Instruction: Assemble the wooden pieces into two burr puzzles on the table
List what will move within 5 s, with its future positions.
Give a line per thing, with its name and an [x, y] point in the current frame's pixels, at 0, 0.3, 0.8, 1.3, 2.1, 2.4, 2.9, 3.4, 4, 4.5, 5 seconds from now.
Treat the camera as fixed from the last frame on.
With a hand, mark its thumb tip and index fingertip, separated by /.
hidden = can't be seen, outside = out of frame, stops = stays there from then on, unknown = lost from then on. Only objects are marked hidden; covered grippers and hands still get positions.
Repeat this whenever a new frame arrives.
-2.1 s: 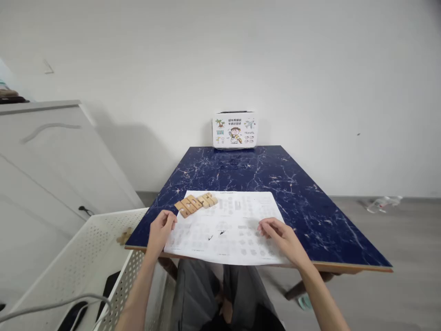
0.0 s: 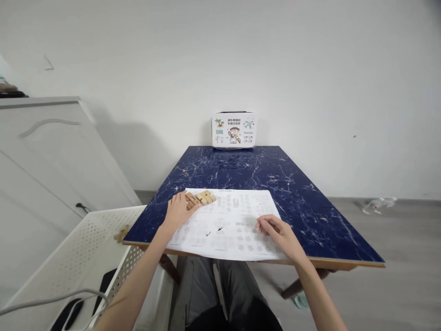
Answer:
brown side-notched wooden slat: hidden hidden hidden [242, 227] [234, 226] [233, 226] [231, 228] [233, 234] [220, 216] stops
brown side-notched wooden slat: [189, 202] [189, 202] [192, 202] [248, 226] [242, 227] stops
brown center-slotted wooden slat: [194, 199] [193, 199] [197, 198] [255, 225] [253, 225] [253, 225] [254, 224] [257, 223] [244, 215] [228, 213] [226, 212]
left hand: [198, 205]/[187, 192] [198, 204]/[188, 193] [203, 203]/[194, 190] [260, 240]/[254, 215] [242, 242]/[235, 210] [241, 242]/[234, 211] [230, 230]/[231, 220] [230, 239]/[225, 230] [213, 217]/[215, 228] stops
right hand: [263, 220]/[258, 226] [262, 220]/[258, 226] [263, 220]/[258, 225] [262, 218]/[259, 221] [259, 221]/[256, 223] [254, 228]/[258, 225] [254, 227]/[259, 228] [256, 227]/[261, 233] [244, 223]/[243, 227] [228, 221]/[226, 218] [229, 223]/[227, 207]

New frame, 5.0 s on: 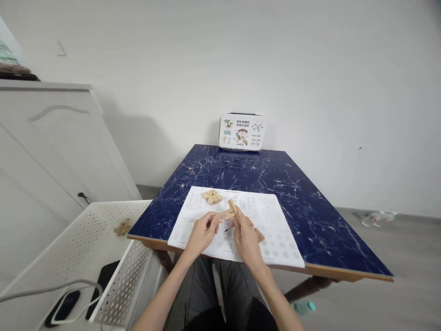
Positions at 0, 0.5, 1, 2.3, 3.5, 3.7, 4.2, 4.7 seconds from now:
brown side-notched wooden slat: [225, 215] [225, 214] [225, 212] [222, 207] [225, 204] [229, 202] [224, 201] [224, 202]
brown side-notched wooden slat: [256, 231] [256, 231] [256, 231] [256, 231] [253, 226] [256, 223] [261, 224] [234, 215]
brown center-slotted wooden slat: [234, 211] [231, 210] [221, 211] [218, 211] [221, 206] [227, 205] [223, 204] [221, 206]
left hand: [220, 215]/[221, 223] [220, 214]/[222, 220] [221, 215]/[222, 219] [216, 210]/[215, 216] [220, 205]/[217, 214] [226, 205]/[222, 215] [224, 206]/[220, 214] [222, 207]/[218, 215]
right hand: [237, 222]/[235, 206] [234, 222]/[233, 205] [228, 225]/[223, 208] [224, 229]/[220, 217] [254, 230]/[256, 230] [257, 225]/[258, 228] [256, 218]/[251, 227] [237, 218]/[226, 209]

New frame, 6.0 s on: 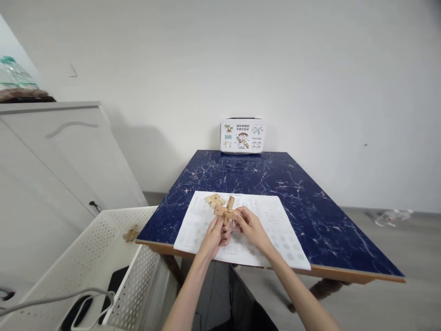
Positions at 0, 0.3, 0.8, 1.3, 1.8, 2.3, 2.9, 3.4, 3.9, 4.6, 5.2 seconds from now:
brown side-notched wooden slat: [229, 209] [230, 210] [231, 211] [259, 200] [280, 200] stops
brown side-notched wooden slat: [227, 213] [227, 214] [230, 211] [258, 199] [280, 200] stops
brown center-slotted wooden slat: [227, 214] [228, 215] [231, 214] [259, 201] [280, 200] stops
pale notched wooden block: [210, 201] [210, 201] [210, 201] [210, 201] [210, 201] [210, 201] [214, 201] [222, 207] [243, 230] [235, 228] [227, 223]
pale notched wooden block: [214, 200] [214, 200] [214, 200] [214, 200] [214, 200] [214, 200] [217, 200] [225, 206] [248, 229] stops
pale notched wooden block: [219, 200] [219, 200] [219, 200] [219, 200] [219, 200] [219, 200] [222, 199] [228, 204] [253, 227] [253, 228] [258, 226]
left hand: [227, 214]/[228, 223] [227, 215]/[232, 225] [228, 217]/[233, 225] [236, 222]/[238, 230] [236, 223]/[240, 229] [238, 223]/[241, 230] [226, 205]/[213, 192] [234, 212]/[225, 196] [258, 246]/[249, 214] [241, 241]/[234, 219] [228, 219]/[225, 234]
right hand: [235, 213]/[234, 218] [237, 213]/[234, 219] [239, 210]/[235, 216] [267, 201]/[264, 206] [284, 200]/[286, 205] [265, 219]/[267, 224] [265, 220]/[266, 226] [266, 220]/[266, 226] [265, 221]/[265, 226] [254, 236]/[256, 235] [258, 232]/[258, 231]

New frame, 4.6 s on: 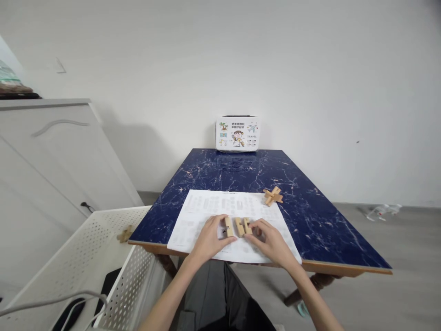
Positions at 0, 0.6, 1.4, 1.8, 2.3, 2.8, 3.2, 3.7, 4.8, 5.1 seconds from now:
pale notched wooden block: [229, 226] [220, 221] [212, 214] [216, 214] [217, 214] [217, 214] [219, 216] [228, 210] [233, 211] [232, 212]
pale notched wooden block: [247, 226] [251, 223] [252, 223] [251, 218] [224, 216] [218, 215] [244, 211] [253, 214] [240, 213] [232, 212]
left hand: [234, 239]/[228, 217] [221, 218]/[218, 232] [216, 217]/[218, 216] [219, 217]/[222, 216] [218, 216]/[223, 219] [217, 219]/[222, 222] [217, 218]/[224, 217] [233, 216]/[225, 210] [231, 212]/[231, 220] [230, 213]/[231, 221]
right hand: [247, 234]/[249, 233] [251, 230]/[252, 229] [252, 230]/[253, 229] [253, 227]/[250, 221] [232, 217]/[225, 210] [226, 226]/[221, 218] [250, 221]/[252, 215] [260, 219]/[260, 216] [248, 221]/[248, 217] [242, 222]/[236, 217]

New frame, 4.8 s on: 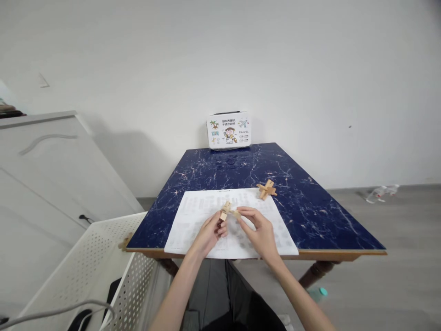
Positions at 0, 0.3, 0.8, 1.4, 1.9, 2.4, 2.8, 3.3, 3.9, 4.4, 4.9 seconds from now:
pale notched wooden block: [225, 211] [224, 212] [225, 211] [223, 212] [203, 219] [203, 218] [199, 215] [200, 213] [200, 212] [202, 214] [205, 214]
pale notched wooden block: hidden hidden hidden hidden [218, 217] [222, 213] [222, 214] [223, 213] [224, 211] stops
pale notched wooden block: [232, 212] [224, 212] [224, 212] [223, 211] [206, 219] [208, 218] [206, 217] [205, 216] [204, 215] [207, 218] [208, 218]
left hand: [223, 212]/[224, 220] [222, 213]/[224, 221] [224, 217]/[227, 224] [222, 215]/[225, 221] [206, 218]/[206, 228] [206, 218]/[209, 220] [202, 215]/[206, 214] [203, 215]/[205, 210] [201, 214]/[203, 208] [205, 216]/[207, 209] [208, 217]/[209, 208]
right hand: [240, 220]/[240, 215] [234, 221]/[228, 217] [235, 226]/[224, 225] [227, 233]/[215, 232] [227, 223]/[223, 215] [221, 220]/[220, 207] [222, 220]/[222, 210] [221, 220]/[223, 209] [222, 218]/[225, 206] stops

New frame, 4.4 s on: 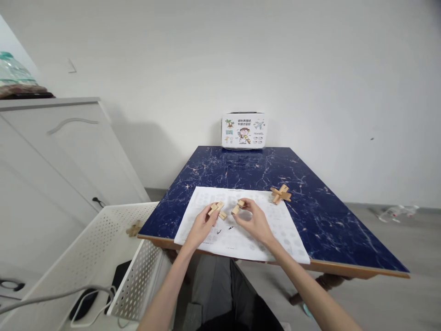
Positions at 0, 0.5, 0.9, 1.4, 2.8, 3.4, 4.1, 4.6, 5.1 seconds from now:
pale notched wooden block: [215, 209] [218, 209] [219, 212] [221, 210] [223, 216] [231, 218] [235, 221] [282, 206] [293, 205]
pale notched wooden block: [238, 206] [238, 205] [237, 211] [241, 208] [231, 217] [236, 219] [235, 221] [283, 206] [294, 205]
pale notched wooden block: [220, 212] [221, 213] [224, 217] [225, 217] [227, 221] [236, 223] [236, 222] [281, 206] [293, 205]
left hand: [219, 211]/[220, 205] [221, 212]/[221, 204] [223, 215]/[221, 210] [224, 215]/[222, 209] [225, 218]/[227, 210] [242, 235]/[238, 212] [241, 236]/[239, 212] [240, 223]/[239, 210] [221, 212]/[221, 205]
right hand: [235, 214]/[239, 202] [235, 214]/[240, 201] [234, 222]/[240, 204] [238, 217]/[238, 204] [231, 214]/[228, 222] [237, 215]/[233, 222] [242, 214]/[246, 234] [288, 204]/[292, 222] [296, 211]/[300, 225]

